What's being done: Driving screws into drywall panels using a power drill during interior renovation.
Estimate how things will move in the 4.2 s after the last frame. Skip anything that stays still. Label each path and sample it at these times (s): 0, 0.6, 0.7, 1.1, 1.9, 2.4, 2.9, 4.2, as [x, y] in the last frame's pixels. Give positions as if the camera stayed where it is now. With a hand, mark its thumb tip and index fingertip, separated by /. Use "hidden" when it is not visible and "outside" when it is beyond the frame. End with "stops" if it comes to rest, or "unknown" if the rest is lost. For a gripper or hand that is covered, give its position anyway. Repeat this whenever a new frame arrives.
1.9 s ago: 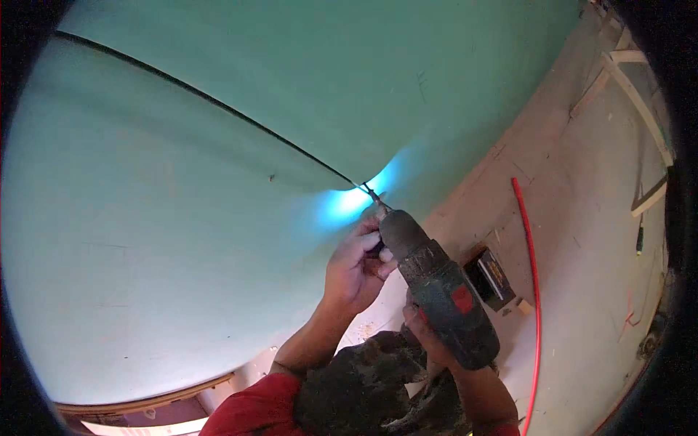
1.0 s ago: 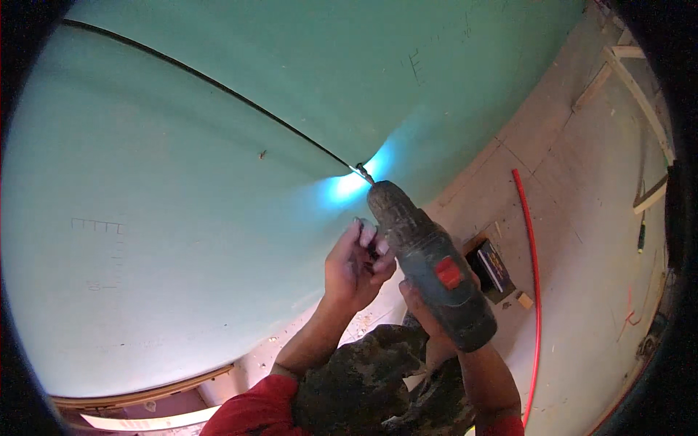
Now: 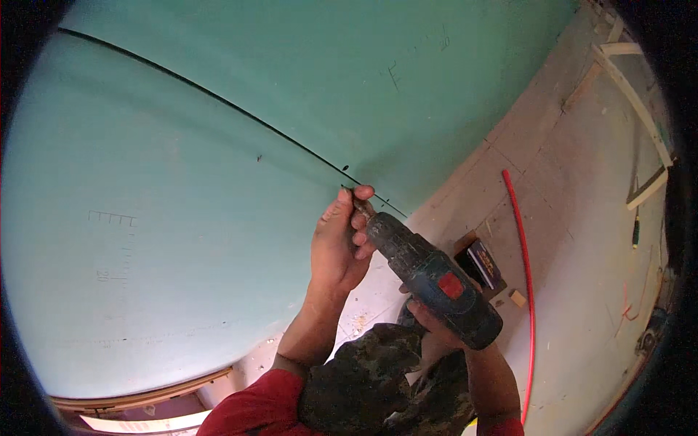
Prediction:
cordless power drill: [438, 283] [438, 278] [434, 280] [418, 279] [415, 270] [456, 302] [464, 348] [471, 253]
handful of black screws: hidden hidden hidden hidden hidden [385, 257] [348, 283] [321, 221]
black drywall screw: [346, 189] [335, 183] [333, 180] [327, 174] [334, 172] [335, 185] stops
left hand: [339, 193]/[366, 192] [345, 188]/[371, 190] [341, 195]/[365, 194] [337, 214]/[354, 212] [336, 216]/[350, 220] [385, 240]/[402, 236] [341, 238]/[354, 266] [300, 156]/[338, 149]
right hand: [427, 298]/[417, 259] [402, 301]/[405, 264] [403, 300]/[410, 261] [387, 296]/[406, 241] [386, 287]/[402, 228] [425, 313]/[440, 267] [426, 373]/[435, 352] [384, 302]/[394, 271]

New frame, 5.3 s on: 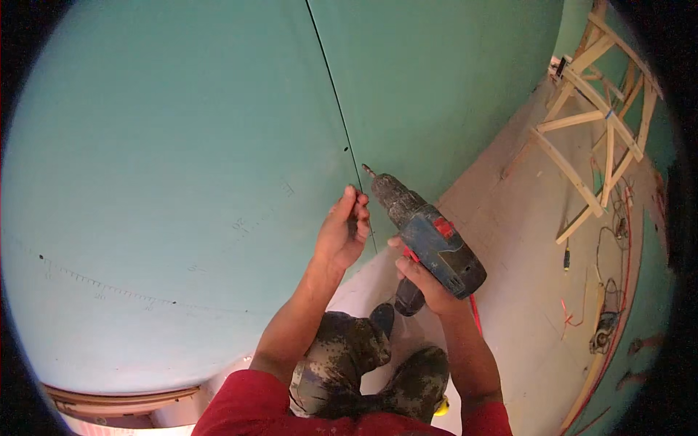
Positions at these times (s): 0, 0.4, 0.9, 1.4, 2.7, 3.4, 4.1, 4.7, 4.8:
cordless power drill: [431, 237] [444, 243] [440, 240] [430, 218] [426, 210] [447, 257] [446, 243] [430, 176] [427, 181]
handful of black screws: [352, 223] hidden hidden hidden [361, 256] [366, 239] hidden hidden hidden
black drywall screw: hidden [379, 177] [371, 174] [356, 147] [355, 144] outside stops
black drywall screw: hidden hidden hidden hidden hidden hidden [346, 155] [313, 87] [313, 84]
left hand: [344, 189]/[355, 197] [366, 177]/[373, 192] [363, 165]/[375, 173] [354, 154]/[367, 156] [359, 245]/[366, 245] [359, 224]/[371, 224] [339, 158]/[361, 164] [315, 87]/[340, 92] [313, 84]/[338, 88]
right hand: [400, 262]/[402, 238] [417, 269]/[416, 249] [411, 265]/[406, 248] [398, 244]/[396, 227] [395, 232]/[398, 226] [415, 282]/[412, 265] [427, 275]/[426, 229] [415, 193]/[407, 142] [428, 171]/[402, 150]

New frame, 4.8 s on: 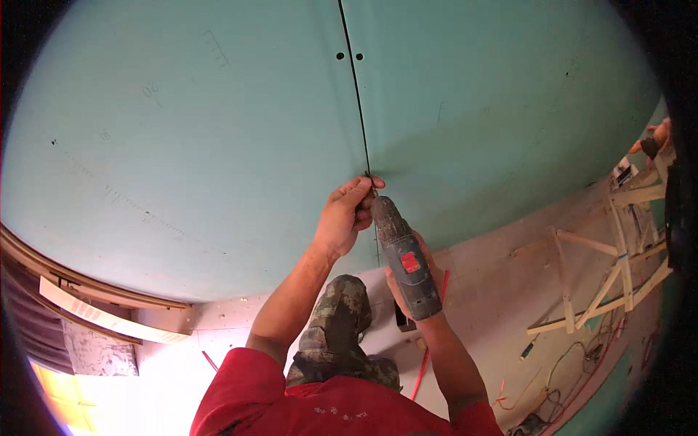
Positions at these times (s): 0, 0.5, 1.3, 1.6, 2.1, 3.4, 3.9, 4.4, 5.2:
cordless power drill: [407, 261] [386, 265] [386, 258] [394, 262] [426, 282] [415, 260] [396, 257] [388, 252] [467, 385]
black drywall screw: hidden hidden hidden hidden [369, 211] [372, 173] [370, 160] [369, 162] [339, 55]
left hand: [365, 180]/[379, 187] [342, 243]/[347, 240] [358, 247]/[371, 242] [355, 241]/[369, 237] [362, 211]/[375, 215] [367, 183]/[385, 190] [331, 198]/[345, 200] [329, 195]/[345, 194] [398, 291]/[408, 288]
right hand: [409, 257]/[404, 234] [392, 263]/[399, 233] [391, 262]/[403, 219] [398, 266]/[410, 229] [420, 288]/[420, 260] [409, 261]/[415, 227] [399, 259]/[412, 221] [397, 259]/[406, 212] [451, 392]/[481, 373]

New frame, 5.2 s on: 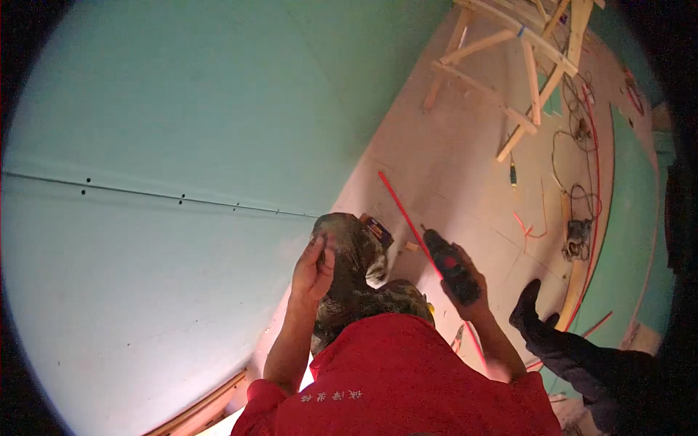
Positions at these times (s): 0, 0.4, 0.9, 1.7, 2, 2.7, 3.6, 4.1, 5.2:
cordless power drill: [452, 268] [480, 234] [505, 152] [443, 154] [409, 141] [393, 163] stops
black drywall screw: hidden hidden hidden hidden [363, 126] [365, 156] [367, 147] [367, 146] hidden
left hand: [315, 242]/[322, 232] [371, 206]/[378, 202] [459, 148]/[463, 158] [390, 119]/[395, 127] [362, 127]/[367, 132] [368, 157]/[372, 160] [355, 169]/[358, 169] [354, 167]/[356, 166] [357, 161]/[360, 162]
right hand: [442, 284]/[456, 247] [465, 247]/[480, 222] [486, 165]/[496, 152] [434, 171]/[433, 147] [410, 152]/[405, 148] [388, 165]/[387, 166] stops

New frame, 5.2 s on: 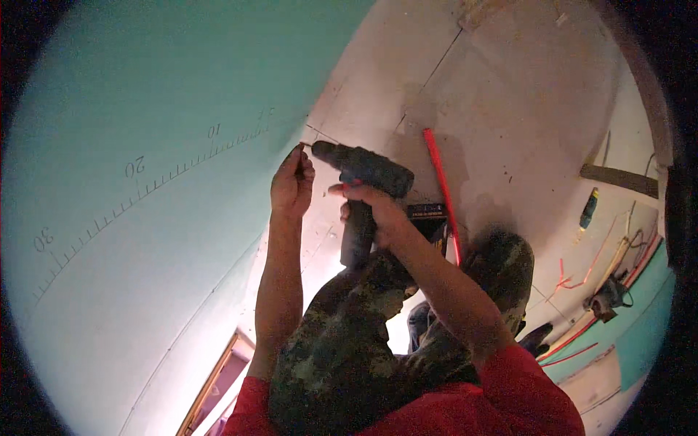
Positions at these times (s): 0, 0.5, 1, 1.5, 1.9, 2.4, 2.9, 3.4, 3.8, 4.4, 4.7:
cordless power drill: [369, 174] [377, 193] [371, 185] [346, 194] [342, 189] [340, 189] [365, 215] [367, 251] [380, 242] [362, 243] [371, 244]
black drywall screw: [302, 144] [276, 158] [268, 140] [247, 142] stops
black drywall screw: hidden hidden hidden hidden hidden hidden [260, 161] [230, 187] [228, 184] [193, 185] [179, 199]
left hand: [292, 152]/[301, 148] [269, 159]/[286, 165] [274, 143]/[291, 146] [278, 187]/[277, 178] [277, 192]/[278, 178] [257, 186]/[279, 199] [253, 165]/[275, 170] [229, 195]/[253, 184] [226, 192]/[244, 185] [195, 191]/[216, 186] [175, 208]/[200, 199]
right hand: [348, 191]/[340, 185] [353, 224]/[342, 210] [346, 222]/[341, 203] [317, 221]/[320, 218] [312, 218]/[315, 205] [311, 216]/[310, 207] [336, 252]/[332, 235] [347, 287]/[337, 269] [359, 280]/[346, 256] [333, 271]/[324, 209] [335, 291]/[320, 259]

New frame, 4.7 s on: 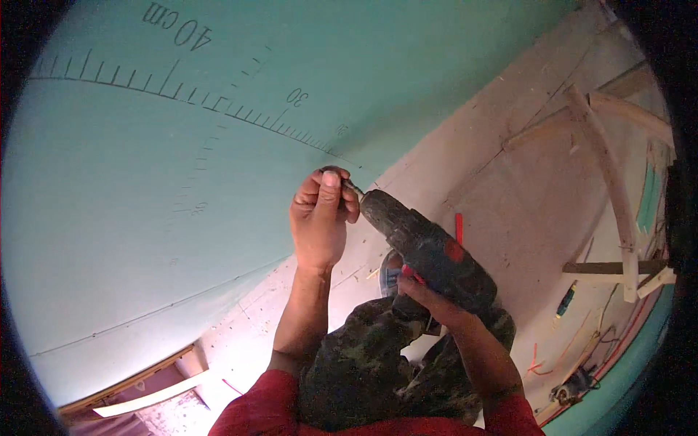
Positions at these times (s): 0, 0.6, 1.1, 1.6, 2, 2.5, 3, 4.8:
cordless power drill: [433, 255] [432, 246] [407, 254] [404, 246] [402, 262] [415, 259] [386, 257] [545, 321]
black drywall screw: [324, 169] [321, 155] [316, 145] stops
black drywall screw: hidden hidden hidden hidden [315, 174] [275, 112] [250, 90] [173, 67]
left hand: [325, 172]/[342, 178] [322, 161]/[342, 164] [318, 183]/[333, 179] [324, 186]/[338, 180] [302, 173]/[324, 175] [234, 143]/[275, 132] [231, 188]/[258, 171] [417, 291]/[428, 282]
right hand: [396, 286]/[392, 260] [393, 276]/[393, 242] [387, 246]/[392, 217] [393, 233]/[390, 205] [398, 253]/[391, 214] [402, 269]/[396, 197] [369, 259]/[368, 184] [519, 343]/[524, 323]

